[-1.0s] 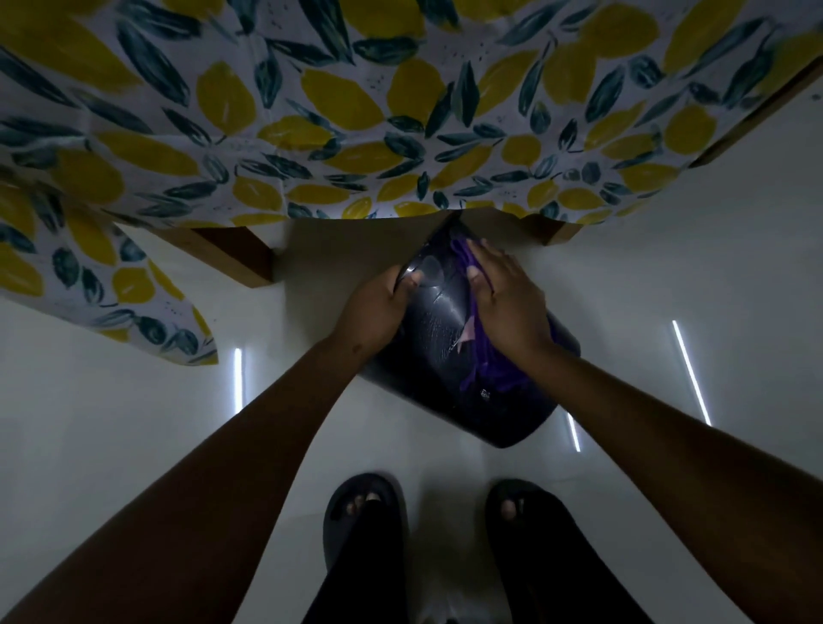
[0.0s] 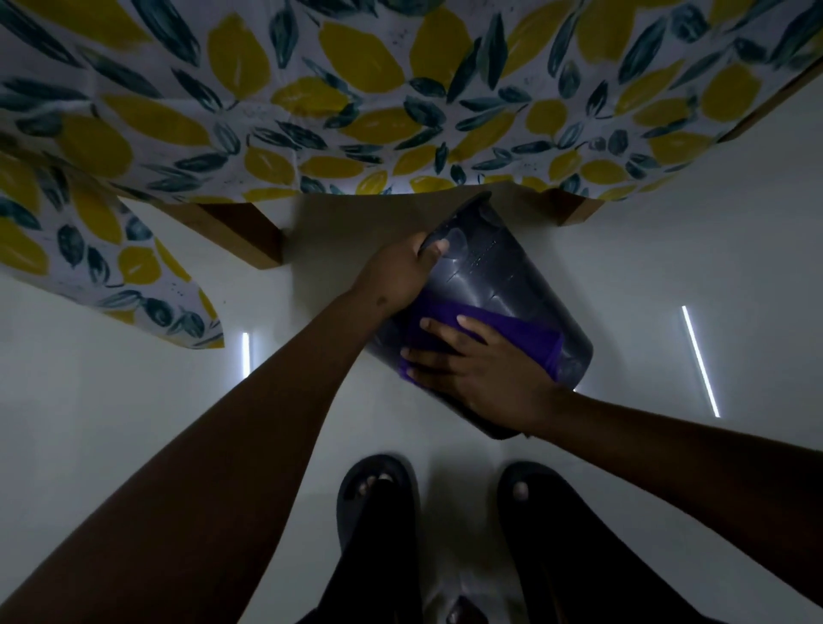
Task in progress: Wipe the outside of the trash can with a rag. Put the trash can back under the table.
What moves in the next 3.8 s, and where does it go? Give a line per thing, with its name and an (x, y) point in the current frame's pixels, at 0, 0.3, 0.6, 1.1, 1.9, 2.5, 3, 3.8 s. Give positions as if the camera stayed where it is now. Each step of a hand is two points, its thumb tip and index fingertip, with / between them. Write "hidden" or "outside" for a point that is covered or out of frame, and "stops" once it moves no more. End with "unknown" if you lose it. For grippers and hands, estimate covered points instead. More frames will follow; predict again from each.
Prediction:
black plastic trash can: (478, 318) (482, 314) (477, 317) (480, 314) (479, 313) (475, 323) (456, 361) (431, 312)
purple rag: (480, 346) (500, 307) (505, 303) (494, 363) (495, 388) (523, 340) (543, 316) (538, 314)
left hand: (444, 238)/(438, 245) (446, 235)/(437, 247) (441, 236)/(438, 243) (439, 240)/(433, 249) (440, 240)/(433, 252) (425, 249)/(420, 258) (457, 300)/(442, 308) (439, 424)/(441, 406)
right hand: (455, 387)/(412, 363) (466, 320)/(441, 292) (498, 252)/(491, 224) (468, 396)/(420, 385) (469, 428)/(445, 412) (530, 395)/(472, 336) (554, 273)/(558, 239) (514, 308)/(530, 291)

